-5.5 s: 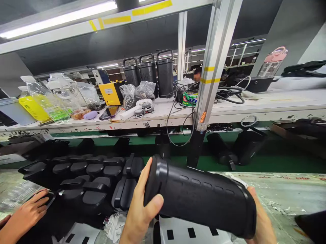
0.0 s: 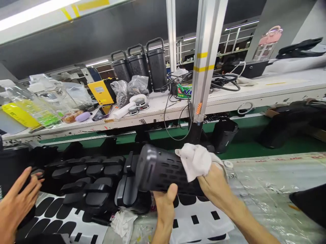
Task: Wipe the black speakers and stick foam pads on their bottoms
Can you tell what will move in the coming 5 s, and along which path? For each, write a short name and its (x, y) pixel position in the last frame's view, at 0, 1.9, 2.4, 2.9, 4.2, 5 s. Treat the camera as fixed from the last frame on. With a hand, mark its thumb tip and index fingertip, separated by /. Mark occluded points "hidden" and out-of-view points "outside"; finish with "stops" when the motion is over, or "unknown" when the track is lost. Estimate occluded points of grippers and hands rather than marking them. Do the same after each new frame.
black speaker with handle: hidden (183, 178) (181, 192) (180, 193) (185, 197) (187, 200)
white wiping cloth: (196, 160) (244, 179) (219, 176) (181, 173) (184, 146) (185, 149)
right hand: (195, 175)/(182, 158) (256, 177)/(247, 178) unknown

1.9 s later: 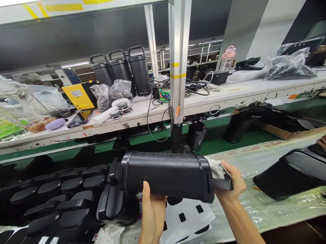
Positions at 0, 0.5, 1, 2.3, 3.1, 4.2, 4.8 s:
black speaker with handle: (167, 176) (165, 190) (163, 191) (165, 193) (169, 196) (168, 198) (160, 196)
white wiping cloth: (217, 169) (196, 170) (161, 171) (164, 146) (165, 148) (164, 149) (189, 172)
left hand: (143, 178)/(149, 168) (153, 180)/(138, 171) (154, 184)/(147, 167) (163, 184)/(148, 159) (114, 153)/(120, 149) (162, 185)/(147, 163) (134, 184)/(138, 175)

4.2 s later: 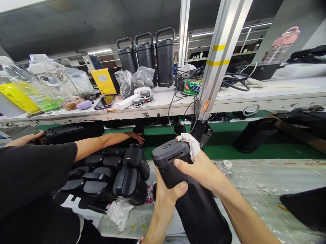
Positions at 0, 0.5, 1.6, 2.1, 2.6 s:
black speaker with handle: (191, 195) (178, 190) (170, 171) (184, 176) (200, 183)
white wiping cloth: (191, 144) (209, 173) (235, 188) (267, 197) (311, 210)
left hand: (185, 180)/(167, 155) (154, 172)/(155, 165) (133, 170)/(148, 158) unknown
right hand: (175, 159)/(175, 140) (204, 168)/(198, 166) (227, 172)/(230, 200) unknown

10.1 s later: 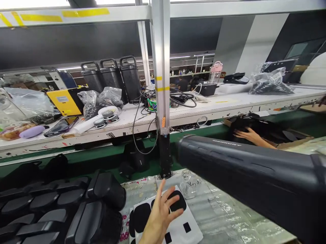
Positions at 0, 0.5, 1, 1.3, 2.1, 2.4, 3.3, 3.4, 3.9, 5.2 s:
black speaker with handle: hidden (169, 217) (139, 223) (139, 225) (146, 232) (145, 227) (145, 224) (146, 223) (145, 225) (146, 232)
white wiping cloth: hidden hidden (201, 238) (191, 229) stops
black foam pad: (177, 201) (177, 201) (177, 201) (177, 201) (177, 201) (174, 199) (182, 199) (187, 200) (173, 185) (153, 203)
left hand: (160, 202)/(167, 180) (169, 223)/(128, 183) (145, 234)/(122, 217) (145, 235)/(123, 217) outside/(133, 225) outside/(131, 220) outside/(130, 219) outside/(129, 218) outside/(132, 218) outside/(137, 220)

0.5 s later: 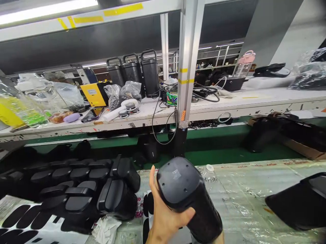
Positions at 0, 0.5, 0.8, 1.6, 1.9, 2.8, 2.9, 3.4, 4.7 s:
black speaker with handle: (190, 200) (157, 203) (156, 205) (162, 212) (161, 208) (161, 206) (161, 205) (162, 206) (164, 211)
white wiping cloth: hidden (224, 221) (213, 212) stops
black foam pad: (187, 194) (187, 194) (187, 194) (187, 194) (186, 192) (194, 194) (200, 195) (189, 176) (170, 188)
left hand: (190, 203)/(149, 167) (161, 213)/(142, 195) (161, 214)/(142, 196) (169, 230)/(151, 203) (166, 226)/(149, 200) (163, 223)/(147, 198) (163, 224)/(146, 198) (165, 224)/(151, 197) (170, 235)/(156, 200)

